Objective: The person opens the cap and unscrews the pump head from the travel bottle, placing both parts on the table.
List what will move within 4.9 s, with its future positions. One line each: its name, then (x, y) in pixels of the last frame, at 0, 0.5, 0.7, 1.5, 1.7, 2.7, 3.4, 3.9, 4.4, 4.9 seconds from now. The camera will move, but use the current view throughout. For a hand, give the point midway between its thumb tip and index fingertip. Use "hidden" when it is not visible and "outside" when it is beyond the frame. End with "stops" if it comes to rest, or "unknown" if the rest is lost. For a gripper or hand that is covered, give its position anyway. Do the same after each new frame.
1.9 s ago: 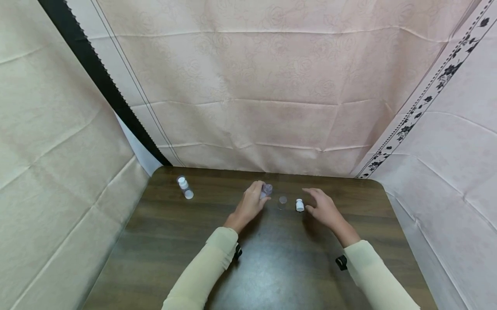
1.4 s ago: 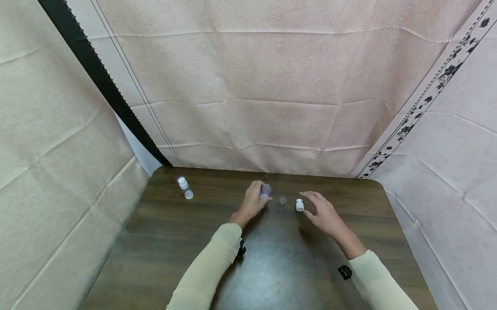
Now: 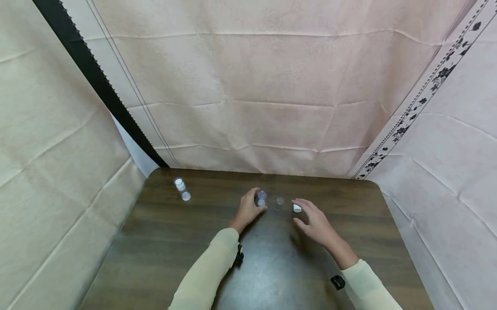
left hand: (261, 197) (253, 194) (247, 195) (219, 202) (207, 204) (176, 196) (182, 188) stops
right hand: (291, 210) (281, 204) (275, 202) (259, 208) (254, 210) (240, 213) (229, 216) (225, 216) stops

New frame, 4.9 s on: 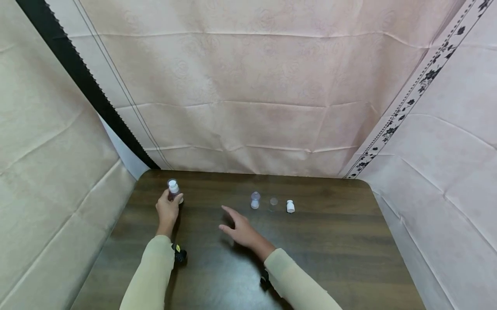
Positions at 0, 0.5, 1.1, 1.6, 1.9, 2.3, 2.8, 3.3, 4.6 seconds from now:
clear travel bottle: (175, 195) (178, 197) (190, 197) (202, 198) (208, 200) (214, 200) (226, 202) (237, 204) (247, 209)
clear plastic cap: (172, 183) (177, 184) (192, 184) (208, 186) (218, 188) (229, 193) (241, 198) (251, 203) (263, 208)
white pump head: (173, 187) (177, 188) (191, 188) (206, 190) (215, 192) (224, 195) (237, 199) (247, 202) (258, 208)
left hand: (176, 192) (179, 193) (193, 193) (205, 194) (211, 195) (217, 198) (226, 198) (236, 202) (246, 209)
right hand: (219, 215) (225, 211) (231, 202) (234, 198) (234, 196) (238, 194) (237, 197) (243, 203) (255, 208)

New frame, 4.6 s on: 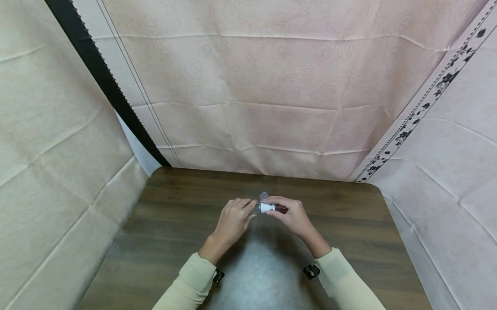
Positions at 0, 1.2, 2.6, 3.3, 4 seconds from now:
clear plastic cap: (272, 208) (282, 212) (292, 208) (286, 212) (280, 214)
white pump head: (267, 208) (277, 212) (268, 208) (263, 207) (262, 205)
left hand: (255, 208) (264, 214) (256, 211) (251, 209) (251, 208)
right hand: (264, 208) (273, 213) (288, 209) (281, 213) (278, 220)

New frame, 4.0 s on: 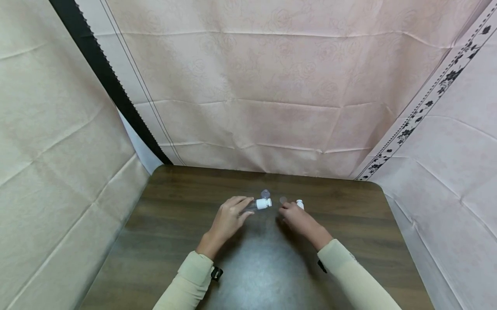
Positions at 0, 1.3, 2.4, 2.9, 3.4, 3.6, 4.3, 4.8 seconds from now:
clear travel bottle: (252, 206) (251, 207) (257, 208) (264, 208) (270, 209) stops
white pump head: (263, 203) (263, 205) (269, 207) (276, 207) (282, 209) stops
left hand: (252, 206) (252, 207) (257, 209) (263, 208) (268, 209) (270, 209) stops
right hand: (279, 218) (275, 221) (280, 207) (279, 206) (277, 206) (277, 207) stops

